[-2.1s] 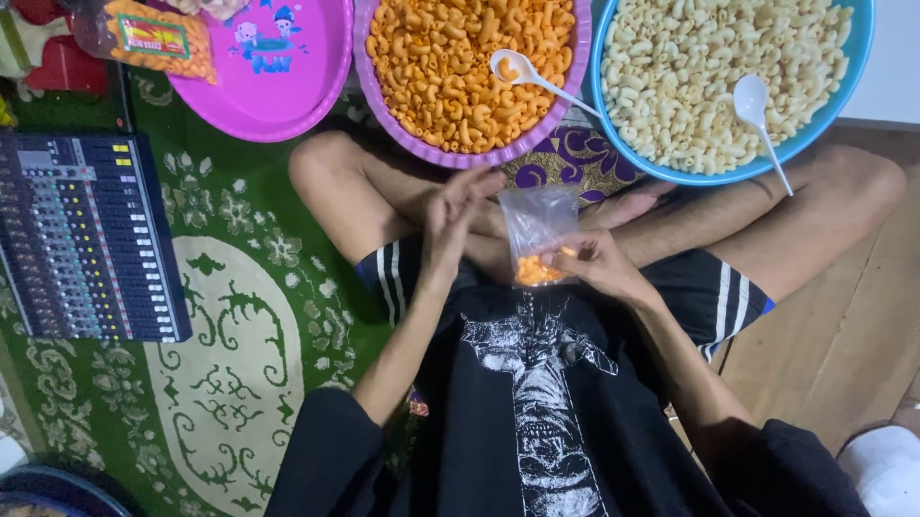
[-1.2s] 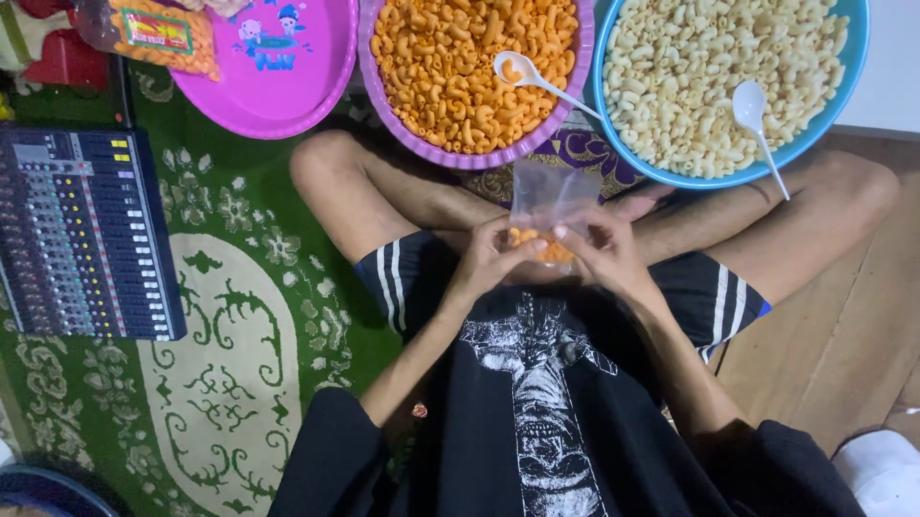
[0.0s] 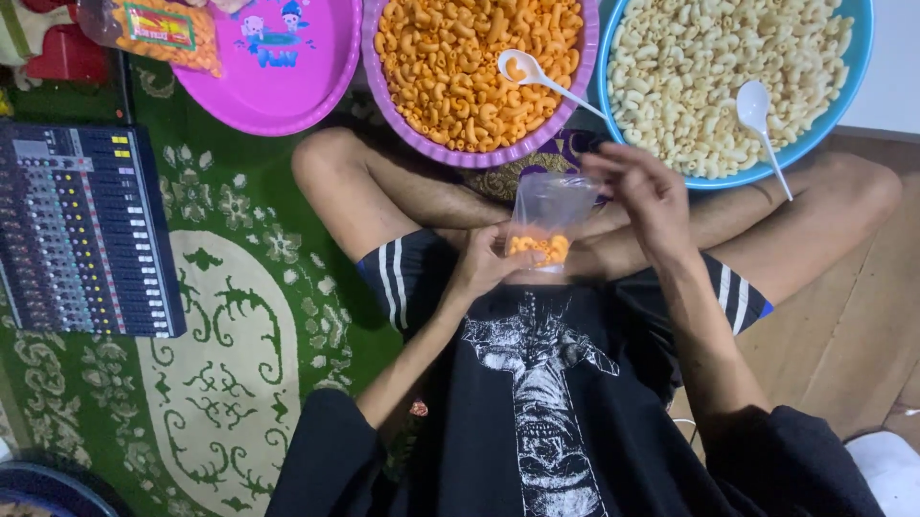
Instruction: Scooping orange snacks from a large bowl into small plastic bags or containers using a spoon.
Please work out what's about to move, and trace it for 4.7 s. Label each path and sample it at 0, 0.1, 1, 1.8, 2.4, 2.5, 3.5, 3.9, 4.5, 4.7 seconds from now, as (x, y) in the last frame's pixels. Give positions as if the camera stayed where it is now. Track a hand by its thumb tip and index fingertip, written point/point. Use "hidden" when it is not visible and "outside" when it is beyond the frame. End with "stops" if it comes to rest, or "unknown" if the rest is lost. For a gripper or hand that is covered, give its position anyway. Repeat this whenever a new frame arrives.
small clear plastic bag of orange snacks: (548, 221) (548, 223) (555, 209) (544, 216) (545, 222) (542, 221) (536, 219) (532, 207) (513, 228) (511, 227)
left hand: (546, 261)/(534, 239) (548, 260)/(541, 237) (537, 221)/(539, 192) (524, 227)/(527, 215) (530, 245)/(519, 236) (533, 246)/(521, 242) (512, 241)/(518, 211) (492, 245)/(509, 185) (534, 262)/(527, 195) (509, 246)/(509, 202)
right hand: (610, 184)/(598, 148) (554, 230)/(559, 169) (570, 213)/(569, 202) (572, 237)/(576, 222) (576, 231)/(586, 240) (569, 235)/(576, 235) (576, 240)/(573, 231) (569, 231)/(563, 229) (558, 236)/(542, 237) (558, 230)/(543, 233)

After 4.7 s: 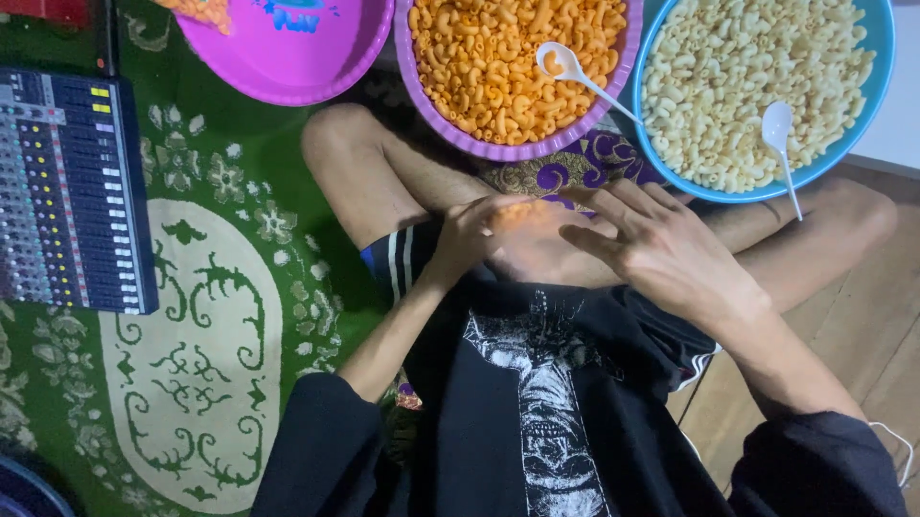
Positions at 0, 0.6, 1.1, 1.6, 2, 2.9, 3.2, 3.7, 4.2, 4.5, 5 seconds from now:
small clear plastic bag of orange snacks: (523, 224) (453, 186) (432, 158) (430, 158) (427, 159) (434, 151) (446, 148) (437, 145) (348, 142) (340, 142) (349, 146)
white plastic spoon: (579, 76) (579, 76) (586, 83) (593, 84) (591, 84) (522, 135) (503, 147) (508, 144) (634, 95) (611, 98) (596, 99)
left hand: (521, 243)/(522, 199) (427, 187)/(424, 164) (411, 167)/(400, 149) (411, 169)/(397, 149) (408, 169)/(394, 150) (414, 144)/(416, 142) (422, 152)/(428, 136) (422, 149)/(421, 131) (357, 167)/(333, 151) (346, 168)/(323, 153) (343, 158)/(336, 152)
right hand: (591, 230)/(575, 232) (614, 120)/(620, 91) (614, 112)/(625, 99) (626, 89)/(628, 80) (629, 88)/(628, 81) (580, 130)/(581, 121) (531, 151)/(527, 139) (559, 153)/(555, 151) (661, 105)/(672, 99) (641, 106)/(645, 103) (632, 103)/(630, 97)

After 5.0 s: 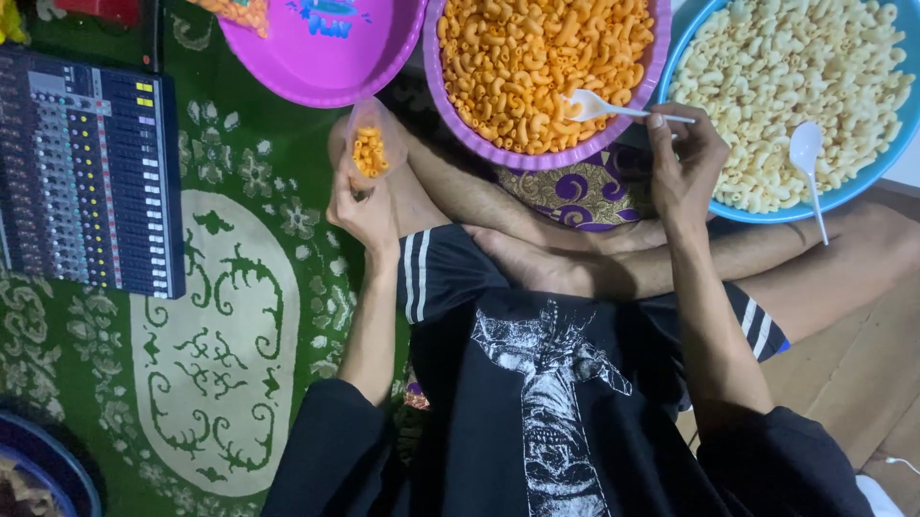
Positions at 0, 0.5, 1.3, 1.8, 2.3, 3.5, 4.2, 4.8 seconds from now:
small clear plastic bag of orange snacks: (369, 144) (383, 142) (403, 135) (409, 144) (416, 141) (527, 123) (540, 100) (416, 68)
white plastic spoon: (618, 109) (613, 110) (616, 102) (616, 107) (620, 108) (637, 140) (595, 133) (683, 65)
left hand: (363, 156)/(356, 149) (378, 142)/(366, 138) (394, 149)/(370, 147) (403, 151)/(378, 151) (408, 163)/(389, 167) (504, 151)/(510, 122) (502, 118)/(510, 86) (425, 98)/(399, 97)
right hand: (655, 115)/(653, 109) (647, 113)/(645, 107) (659, 109)/(657, 97) (658, 117)/(659, 102) (664, 115)/(665, 101) (705, 157)/(711, 139) (643, 159)/(634, 155) (733, 74)/(727, 69)

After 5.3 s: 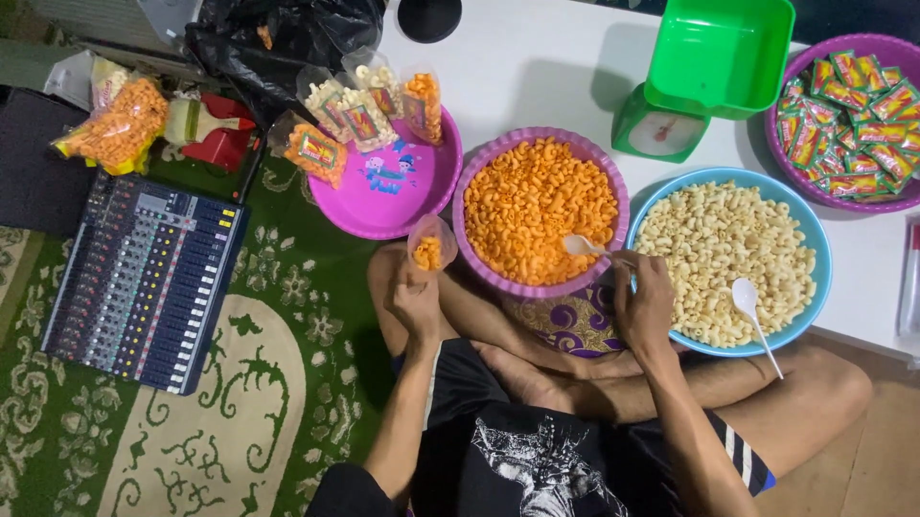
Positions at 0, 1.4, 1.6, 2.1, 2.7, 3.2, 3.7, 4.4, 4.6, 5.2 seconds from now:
small clear plastic bag of orange snacks: (430, 247) (443, 254) (444, 253) (549, 260) (577, 253) (520, 230) (462, 221) stops
white plastic spoon: (601, 251) (595, 244) (599, 244) (679, 259) (619, 267) (667, 223) (599, 237) (600, 237) (594, 238) (606, 236)
left hand: (428, 265)/(411, 256) (439, 274)/(426, 265) (441, 271)/(429, 262) (528, 275)/(520, 251) (542, 270)/(557, 239) (507, 244)/(497, 231) (461, 239)/(445, 230) stops
right hand: (618, 264)/(614, 257) (624, 248)/(622, 244) (632, 252)/(630, 247) (722, 271)/(724, 266) (639, 282)/(634, 280) (703, 229)/(700, 228) (622, 239)/(620, 236) (632, 237)/(631, 238) (626, 238)/(624, 237) (639, 239)/(637, 237)

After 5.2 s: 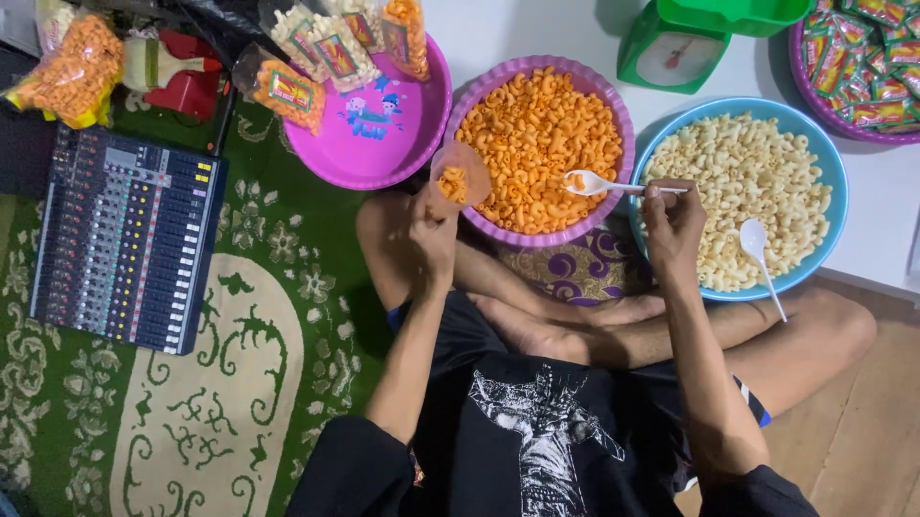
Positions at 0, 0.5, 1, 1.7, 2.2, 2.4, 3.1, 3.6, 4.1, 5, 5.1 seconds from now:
small clear plastic bag of orange snacks: (457, 177) (535, 202) (564, 219) (578, 222) (502, 199) (435, 194) (422, 199) (436, 211) (435, 215) (553, 210) (571, 216)
white plastic spoon: (615, 185) (674, 196) (709, 228) (628, 244) (667, 209) (628, 215) (609, 204) (589, 207) (599, 205) (679, 215) (673, 227)
left hand: (451, 194)/(436, 189) (510, 215)/(510, 201) (547, 232)/(540, 216) (555, 228)/(553, 215) (502, 214)/(483, 202) (446, 205)/(424, 201) (430, 210)/(406, 205) (444, 221)/(421, 215) (439, 224)/(415, 221) (523, 224)/(527, 213) (540, 230)/(548, 207)
right hand: (653, 189)/(650, 186) (723, 205)/(720, 201) (770, 240)/(769, 233) (675, 274)/(661, 272) (711, 223)/(711, 221) (657, 223)/(657, 218) (630, 216)/(627, 209) (609, 212)/(608, 210) (629, 209)/(628, 204) (734, 229)/(746, 223) (722, 240)/(732, 234)

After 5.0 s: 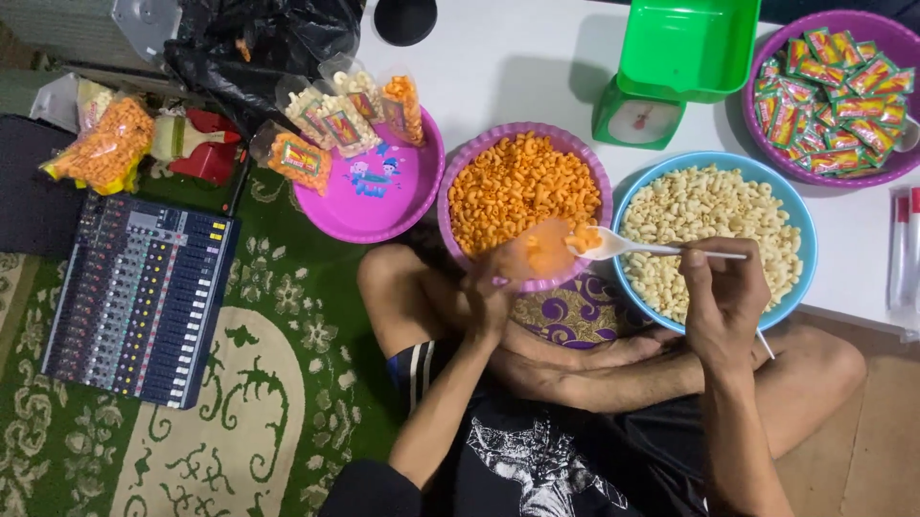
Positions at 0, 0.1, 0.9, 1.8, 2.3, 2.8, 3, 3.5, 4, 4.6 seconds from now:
small clear plastic bag of orange snacks: (538, 253) (554, 257) (547, 254) (416, 257) (419, 266) (411, 272) (408, 278) (392, 277) (399, 249) (439, 249)
white plastic spoon: (644, 247) (640, 257) (581, 264) (601, 240) (563, 230) (537, 225) (561, 191) (551, 183) (563, 165) (550, 215)
left hand: (511, 266)/(514, 256) (527, 271)/(532, 249) (527, 268)/(529, 241) (433, 274)/(402, 271) (439, 275)/(410, 275) (433, 282)/(399, 283) (425, 272)/(390, 279) (401, 242)/(384, 250) (389, 259)/(392, 244) (447, 255)/(423, 250)
right hand: (692, 257)/(701, 250) (682, 266)/(690, 260) (620, 280)/(612, 281) (618, 252)/(614, 252) (587, 247)/(576, 241) (560, 239)/(548, 235) (596, 202)/(586, 207) (577, 189)/(570, 188) (588, 171)/(583, 171) (574, 238)/(563, 230)

